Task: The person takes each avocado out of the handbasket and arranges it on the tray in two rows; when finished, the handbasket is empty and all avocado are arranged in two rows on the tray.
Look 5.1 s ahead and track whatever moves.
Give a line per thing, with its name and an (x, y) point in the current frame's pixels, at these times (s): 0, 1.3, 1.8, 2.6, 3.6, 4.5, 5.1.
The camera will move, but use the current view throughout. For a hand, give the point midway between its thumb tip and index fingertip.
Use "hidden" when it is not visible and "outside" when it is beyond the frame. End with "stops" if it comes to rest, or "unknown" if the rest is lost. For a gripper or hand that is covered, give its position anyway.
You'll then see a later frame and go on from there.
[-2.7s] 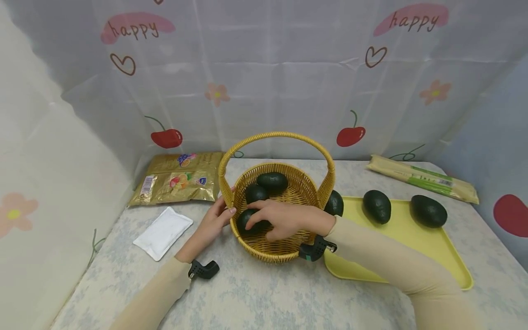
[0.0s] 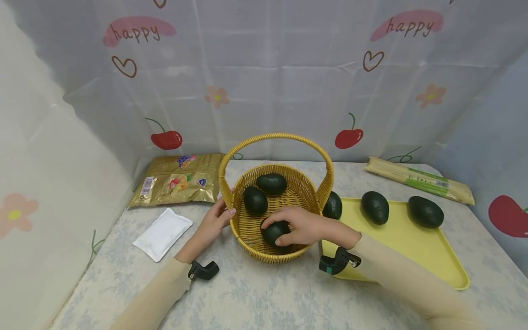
dark green avocado: (276, 233) (329, 226) (344, 236) (337, 247) (337, 252) stops
right hand: (271, 236) (328, 226) (343, 231) (334, 242) (335, 239) (342, 230) (302, 209)

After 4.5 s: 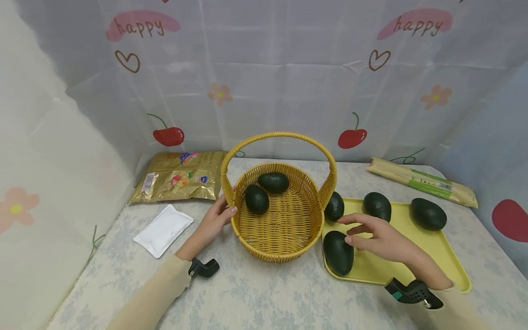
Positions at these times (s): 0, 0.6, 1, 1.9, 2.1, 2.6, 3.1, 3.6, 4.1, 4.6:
dark green avocado: (273, 182) (273, 182) (273, 182) (272, 182) (273, 182) (279, 196) (280, 198) (282, 197) (286, 202) (303, 212)
right hand: (344, 230) (304, 208) (277, 195) (270, 190) (271, 190) (270, 197) (272, 199) (274, 197) (278, 202) (297, 212)

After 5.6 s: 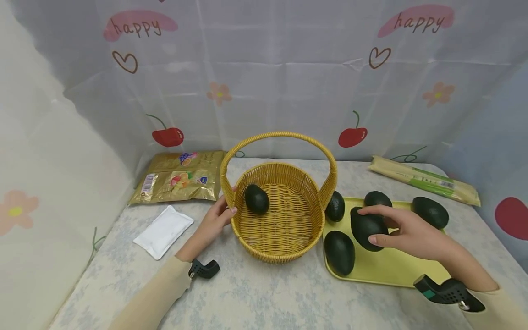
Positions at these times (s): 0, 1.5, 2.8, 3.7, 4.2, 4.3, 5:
dark green avocado: (369, 228) (397, 255) stops
right hand: (366, 225) (394, 250) (397, 242) (395, 224) (340, 221) (326, 220) (266, 204)

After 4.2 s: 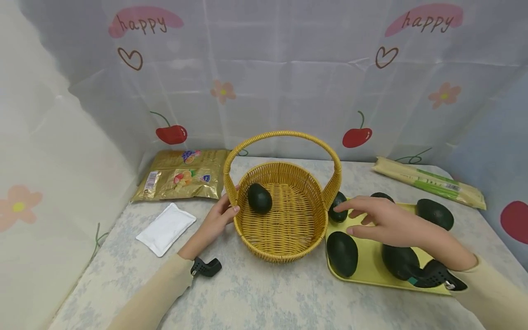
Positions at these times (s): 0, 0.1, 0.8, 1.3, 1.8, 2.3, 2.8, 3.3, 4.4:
dark green avocado: (259, 198) (259, 198) (259, 198) (259, 199) (258, 200) (259, 201) (267, 203) (277, 206) (343, 223)
right hand: (343, 222) (330, 220) (269, 204) (254, 197) (249, 199) (251, 201) (259, 205) (269, 207) (337, 222)

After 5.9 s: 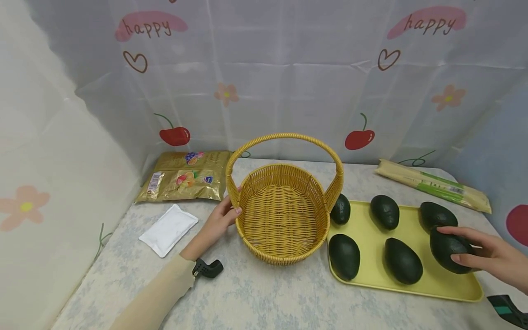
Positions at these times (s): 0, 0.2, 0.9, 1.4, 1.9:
dark green avocado: (451, 249) (458, 257) (462, 263) (461, 265) (466, 267)
right hand: (440, 239) (447, 246) (451, 256) (449, 257) (458, 258)

